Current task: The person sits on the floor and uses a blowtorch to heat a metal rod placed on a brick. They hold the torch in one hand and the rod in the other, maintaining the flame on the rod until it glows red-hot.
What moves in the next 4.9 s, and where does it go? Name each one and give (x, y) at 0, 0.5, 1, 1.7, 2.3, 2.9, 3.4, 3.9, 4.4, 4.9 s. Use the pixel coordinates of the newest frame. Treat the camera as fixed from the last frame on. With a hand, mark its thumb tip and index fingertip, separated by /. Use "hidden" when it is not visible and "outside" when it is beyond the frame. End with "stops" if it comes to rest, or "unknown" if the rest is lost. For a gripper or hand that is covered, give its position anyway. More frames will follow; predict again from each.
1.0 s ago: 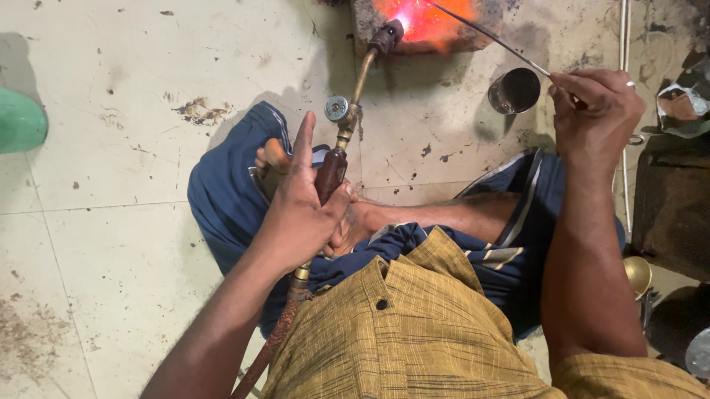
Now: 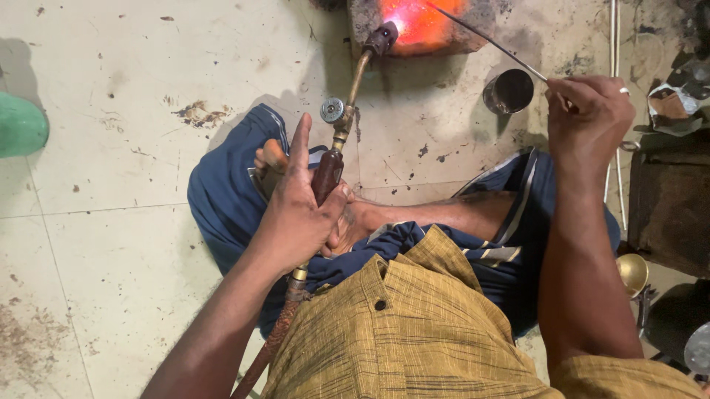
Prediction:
thin metal rod: (494, 43) (488, 41) (487, 45) (486, 42) (484, 45) (479, 74) (449, 112) (449, 138) stops
right hand: (558, 91)/(553, 88) (554, 73)/(548, 79) (551, 83)/(546, 80) (557, 77)/(548, 78) (553, 83)/(546, 81) (536, 120)/(533, 113) (476, 170)/(486, 148) (586, 124)/(586, 120) (584, 128)/(579, 126) (607, 101)/(619, 92)

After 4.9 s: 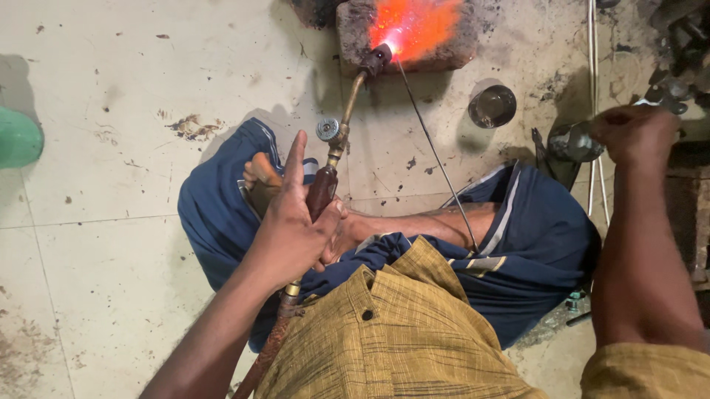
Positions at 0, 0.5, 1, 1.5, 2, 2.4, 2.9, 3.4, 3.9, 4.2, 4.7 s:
brass blowtorch with brown handle: (334, 154) (297, 132) (321, 140) (344, 150) stops
thin metal rod: (435, 152) (435, 152) (435, 152) (448, 125) (452, 105) (451, 106) (445, 102) (448, 96) (447, 103) (450, 103) (453, 96)
left hand: (339, 207)/(290, 127) (308, 188)/(247, 120) (328, 197)/(273, 124) (347, 202)/(298, 128) (344, 206)/(293, 133) stops
right hand: (595, 120)/(606, 111) (428, 22)/(427, 27) (479, 106)/(482, 89) (466, 179)/(469, 164) (470, 163)/(475, 151) (471, 161)/(474, 147) (468, 157)/(470, 142) (472, 151)/(473, 137) (473, 158)/(475, 144) (473, 157)/(476, 142) (480, 156)/(482, 141)

